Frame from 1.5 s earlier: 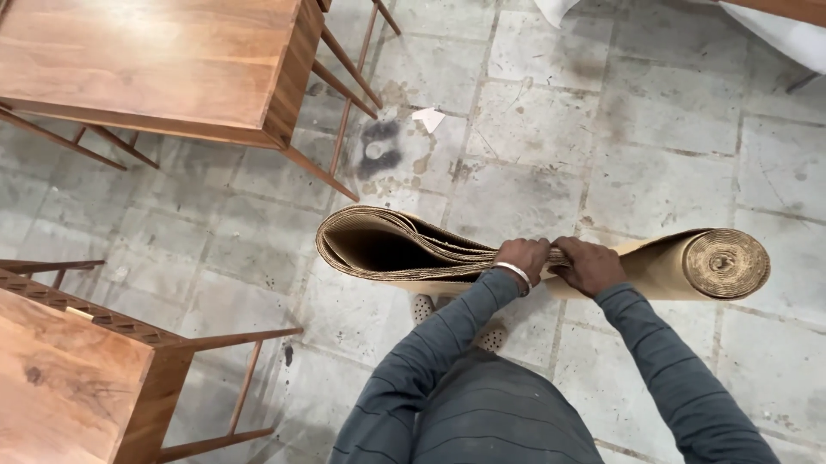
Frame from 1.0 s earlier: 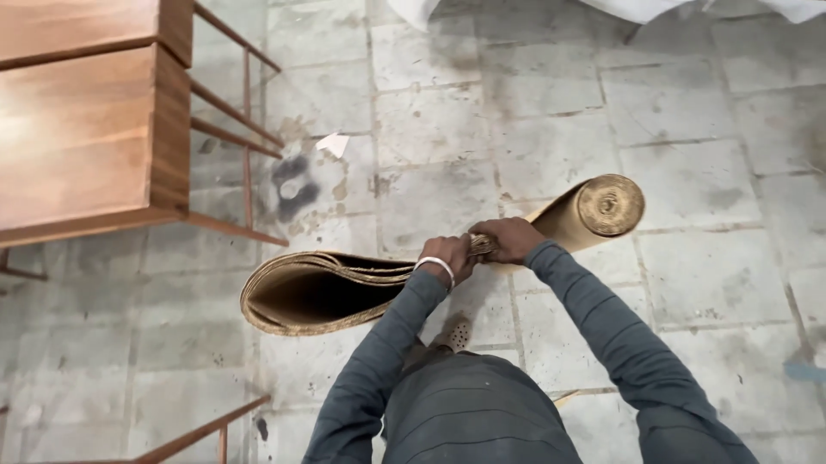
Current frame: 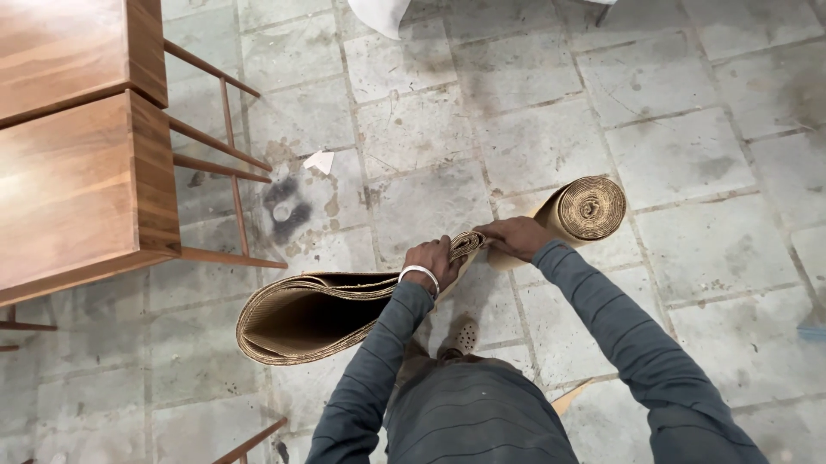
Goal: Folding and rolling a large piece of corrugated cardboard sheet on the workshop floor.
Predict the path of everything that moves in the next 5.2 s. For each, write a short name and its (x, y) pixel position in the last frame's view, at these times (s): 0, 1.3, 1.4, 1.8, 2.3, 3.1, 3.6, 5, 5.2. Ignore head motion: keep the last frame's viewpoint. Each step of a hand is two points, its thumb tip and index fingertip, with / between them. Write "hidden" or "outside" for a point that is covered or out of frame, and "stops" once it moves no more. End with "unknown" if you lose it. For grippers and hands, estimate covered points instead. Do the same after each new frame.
brown corrugated cardboard roll, partly unrolled: (395, 281) (397, 285) (398, 284) (463, 255) (467, 248) (467, 249) (464, 252) (442, 241) (440, 243)
left hand: (463, 259)/(444, 250) (460, 251)/(442, 244) (460, 251)/(443, 243) (461, 261)/(450, 252) (479, 265)/(453, 238) (467, 272)/(463, 226) (468, 278)/(463, 226) (465, 294)/(454, 269) (462, 290)/(457, 270)
right hand: (487, 244)/(475, 229) (481, 236)/(479, 229) (481, 236)/(478, 225) (479, 247)/(474, 227) (484, 252)/(481, 232) (481, 259)/(470, 232) (482, 245)/(473, 232) stops

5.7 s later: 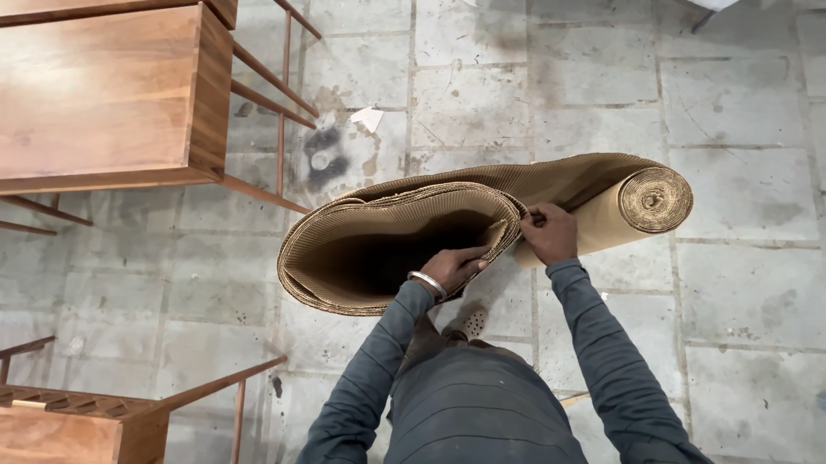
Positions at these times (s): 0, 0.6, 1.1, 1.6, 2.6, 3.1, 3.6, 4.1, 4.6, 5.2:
brown corrugated cardboard roll, partly unrolled: (471, 213) (468, 205) (452, 204) (391, 208) (444, 217) (446, 212) (438, 220) (443, 216) (458, 213) (464, 212)
left hand: (486, 263)/(488, 246) (484, 264)/(486, 249) (480, 265)/(483, 250) (470, 262)/(474, 253) (481, 302)/(469, 255) (360, 329)/(356, 289) (300, 285)/(297, 266) (295, 278)/(319, 251) (539, 305)/(508, 233) (446, 273)/(444, 267)
right hand: (524, 220)/(526, 213) (510, 196)/(515, 193) (463, 172)/(464, 165) (368, 184)/(371, 177) (492, 256)/(485, 239) (508, 246)/(501, 229) (521, 236)/(523, 220) (524, 244)/(524, 227) (533, 245)/(529, 225) (537, 252)/(535, 233)

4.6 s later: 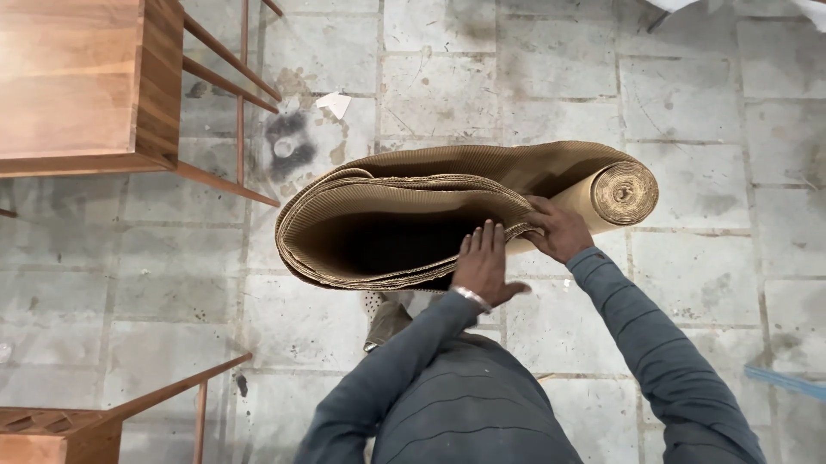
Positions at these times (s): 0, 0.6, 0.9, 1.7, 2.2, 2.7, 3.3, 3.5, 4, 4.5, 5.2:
brown corrugated cardboard roll, partly unrolled: (452, 204) (457, 202) (450, 204) (462, 227) (425, 202) (452, 197) (420, 211) (414, 202) (435, 219) (425, 220) (435, 227)
left hand: (532, 294)/(502, 224) (438, 263)/(436, 258) (407, 258)/(405, 251) (411, 259)/(407, 251) (410, 259)/(410, 250) (409, 256)/(410, 247) (403, 260)/(402, 247) (383, 241)/(382, 232) (317, 249)/(310, 240) (271, 244)/(275, 237) (287, 258)/(286, 242)
right hand: (525, 236)/(521, 217) (529, 243)/(527, 224) (527, 249)/(526, 232) (532, 261)/(534, 247) (431, 278)/(434, 233) (419, 262)/(418, 239) (430, 262)/(419, 237) (430, 247)/(420, 221) (438, 270)/(441, 254) (436, 265)/(438, 248) (439, 271)/(438, 255)

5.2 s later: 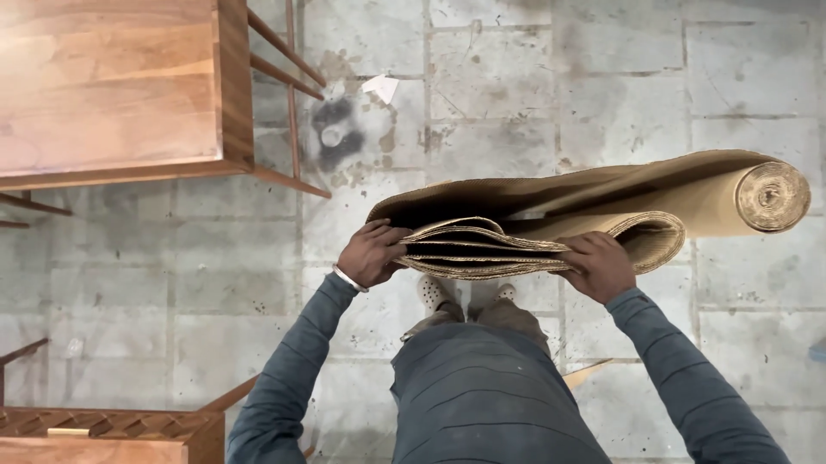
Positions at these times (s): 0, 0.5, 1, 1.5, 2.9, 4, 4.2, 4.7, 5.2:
brown corrugated cardboard roll, partly unrolled: (561, 229) (565, 221) (552, 216) (545, 217) (552, 209) (553, 206) (552, 204) (561, 201) (562, 195)
left hand: (406, 267)/(404, 251) (497, 292)/(516, 258) (458, 239)/(459, 230) (434, 240)/(439, 231) (418, 249)/(376, 227) (414, 254)/(397, 222) (412, 251)/(400, 232) (410, 252)/(401, 232) (419, 249)/(408, 229)
right hand: (560, 272)/(559, 255) (562, 273)/(555, 256) (557, 264)/(560, 249) (560, 262)/(563, 248) (429, 243)/(401, 212) (438, 248)/(413, 226) (433, 244)/(420, 224) (419, 247)/(402, 223) (460, 245)/(457, 221)

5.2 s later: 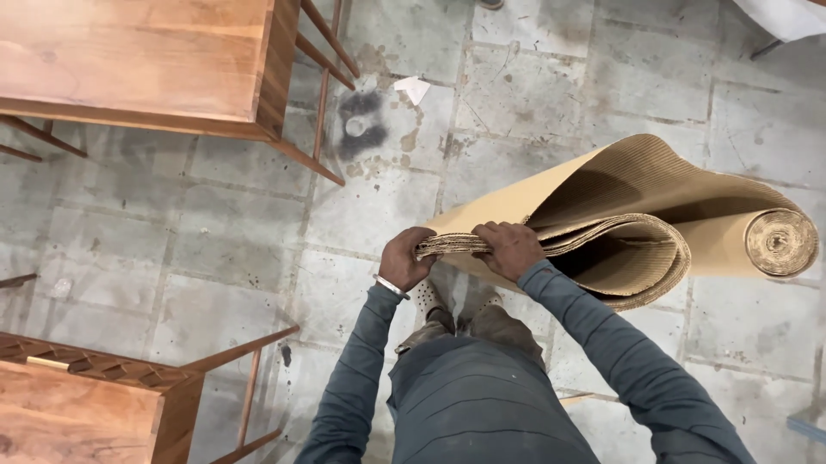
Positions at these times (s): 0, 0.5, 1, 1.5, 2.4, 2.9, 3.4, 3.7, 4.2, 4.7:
brown corrugated cardboard roll, partly unrolled: (587, 226) (605, 228) (609, 219) (616, 227) (568, 243) (598, 240) (610, 220) (604, 217) (581, 240) (599, 239)
left hand: (440, 254)/(433, 233) (467, 255)/(466, 238) (467, 252)/(466, 234) (438, 267)/(435, 248) stops
right hand: (479, 258)/(480, 234) (491, 261)/(491, 237) (565, 262)/(572, 242) (542, 262)/(541, 239) (576, 253)/(585, 233) (624, 249)/(634, 229) (479, 296)/(448, 230) (483, 258)/(477, 239) (584, 255)/(590, 233) (627, 246)/(630, 226)

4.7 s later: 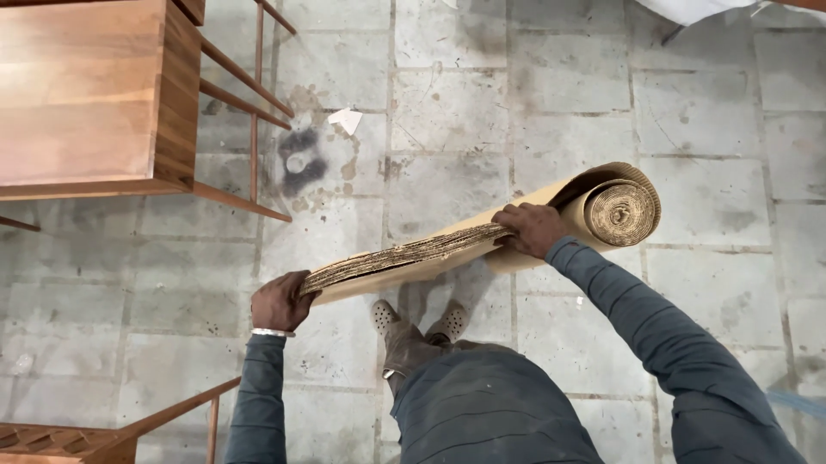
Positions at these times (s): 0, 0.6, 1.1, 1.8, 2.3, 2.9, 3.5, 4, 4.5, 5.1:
brown corrugated cardboard roll, partly unrolled: (465, 240) (478, 240) (427, 246) (424, 258) (423, 258) (425, 254) (449, 259) (531, 281) (528, 275) (533, 266)
left hand: (317, 289)/(307, 273) (447, 253)/(455, 237) (480, 236)/(478, 224) (498, 242)/(485, 231) (496, 233)/(479, 227) (495, 211)/(477, 210) (519, 213)/(496, 215) (509, 221)/(513, 218) (493, 217)/(484, 214) (503, 214)/(500, 196)
right hand: (497, 242)/(498, 223) (498, 243)/(500, 222) (488, 241)/(492, 218) (514, 242)/(518, 222) (512, 230)/(527, 229) (504, 207)/(513, 206) (491, 195)/(513, 195) (498, 210)/(500, 196) (496, 212)/(494, 186) (523, 197)/(541, 161)

